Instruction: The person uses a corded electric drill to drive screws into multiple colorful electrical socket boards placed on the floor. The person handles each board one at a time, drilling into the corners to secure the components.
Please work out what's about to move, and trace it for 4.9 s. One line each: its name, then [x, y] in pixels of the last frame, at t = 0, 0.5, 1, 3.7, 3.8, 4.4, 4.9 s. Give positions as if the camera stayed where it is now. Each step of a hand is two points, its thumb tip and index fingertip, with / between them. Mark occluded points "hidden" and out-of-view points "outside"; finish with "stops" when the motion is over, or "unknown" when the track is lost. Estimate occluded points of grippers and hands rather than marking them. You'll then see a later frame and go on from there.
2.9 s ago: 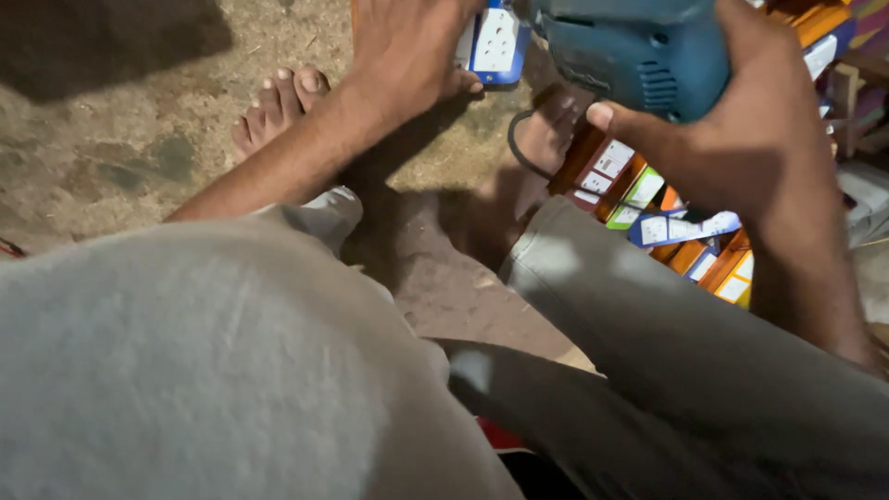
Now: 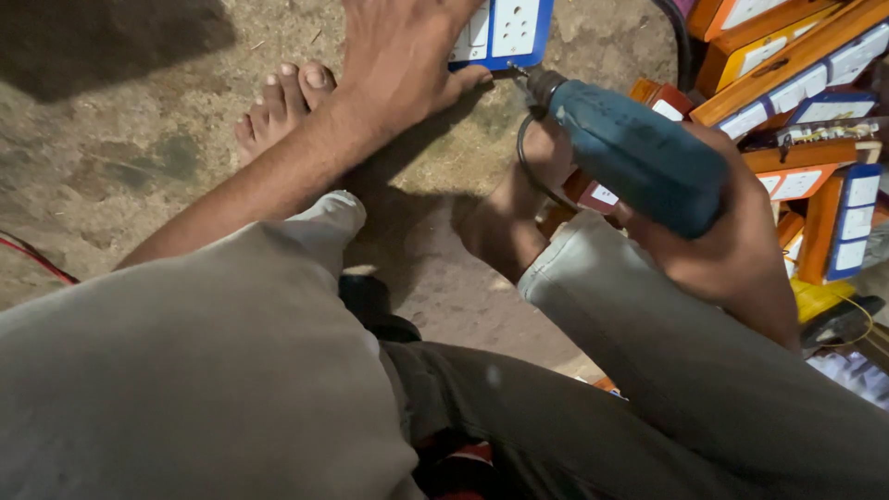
teal corded electric drill: [632, 150] [625, 136] [665, 152] [591, 185] [587, 188] [608, 156] [622, 126]
blue socket board with white sockets: [486, 25] [482, 34] [478, 44] hidden hidden [526, 55] [516, 63]
right hand: [626, 213]/[656, 142] [630, 189]/[649, 119] [642, 227]/[674, 147] [603, 239]/[626, 144] [602, 240]/[624, 154] [625, 220]/[634, 130] [605, 193]/[637, 135]

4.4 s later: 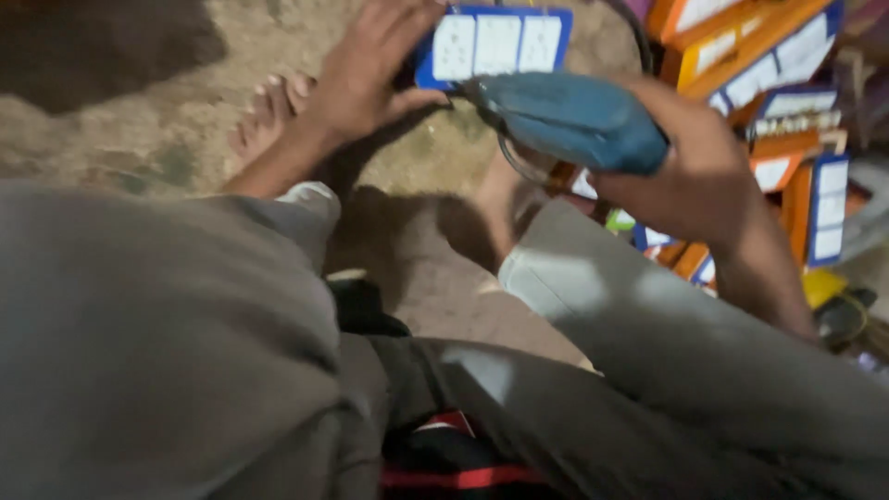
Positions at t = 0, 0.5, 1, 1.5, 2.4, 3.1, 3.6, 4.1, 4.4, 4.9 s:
teal corded electric drill: [572, 119] [583, 92] [580, 90] [580, 83] [611, 70] [584, 83] [591, 88] [565, 83] [562, 90] [568, 55]
blue socket board with white sockets: [495, 46] [486, 54] [488, 53] [487, 53] [491, 60] [485, 63] [487, 61] [486, 60] [491, 57] [493, 56]
left hand: [439, 102]/[430, 5] [437, 105]/[431, 6] [441, 107]/[433, 7] [442, 110]/[433, 7] [440, 108]/outside [442, 110]/outside [442, 107]/outside [441, 105]/outside [442, 104]/outside [445, 103]/outside
right hand: [595, 179]/[593, 92] [576, 159]/[598, 99] [575, 159]/[597, 98] [565, 147]/[604, 73] [588, 128]/[653, 58] [572, 152]/[633, 79] [576, 156]/[635, 89] [558, 147]/[624, 67] [556, 146]/[614, 39] [561, 118]/outside

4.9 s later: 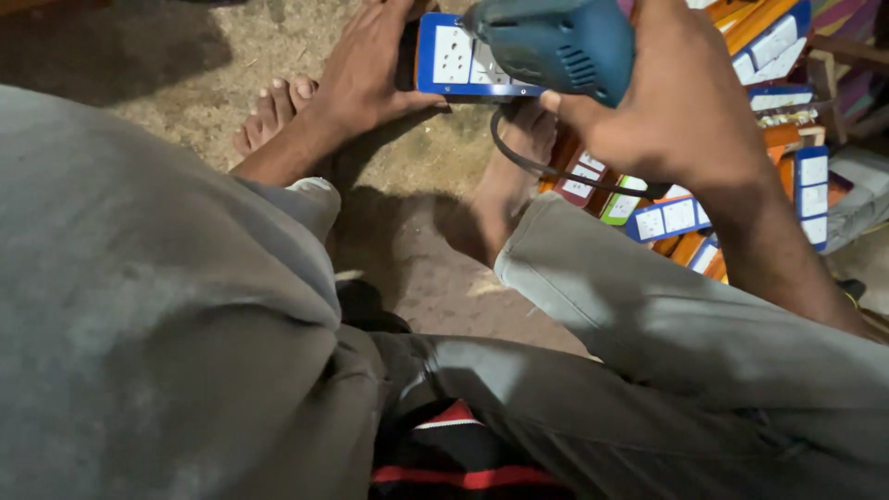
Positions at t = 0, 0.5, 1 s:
teal corded electric drill: [556, 42] [566, 37] [650, 98]
blue socket board with white sockets: [485, 58] [477, 67] [359, 7]
left hand: [440, 104]/outside [434, 106]/[423, 1] [317, 87]/outside
right hand: [552, 101]/outside [559, 98]/[619, 3] [623, 146]/[683, 80]

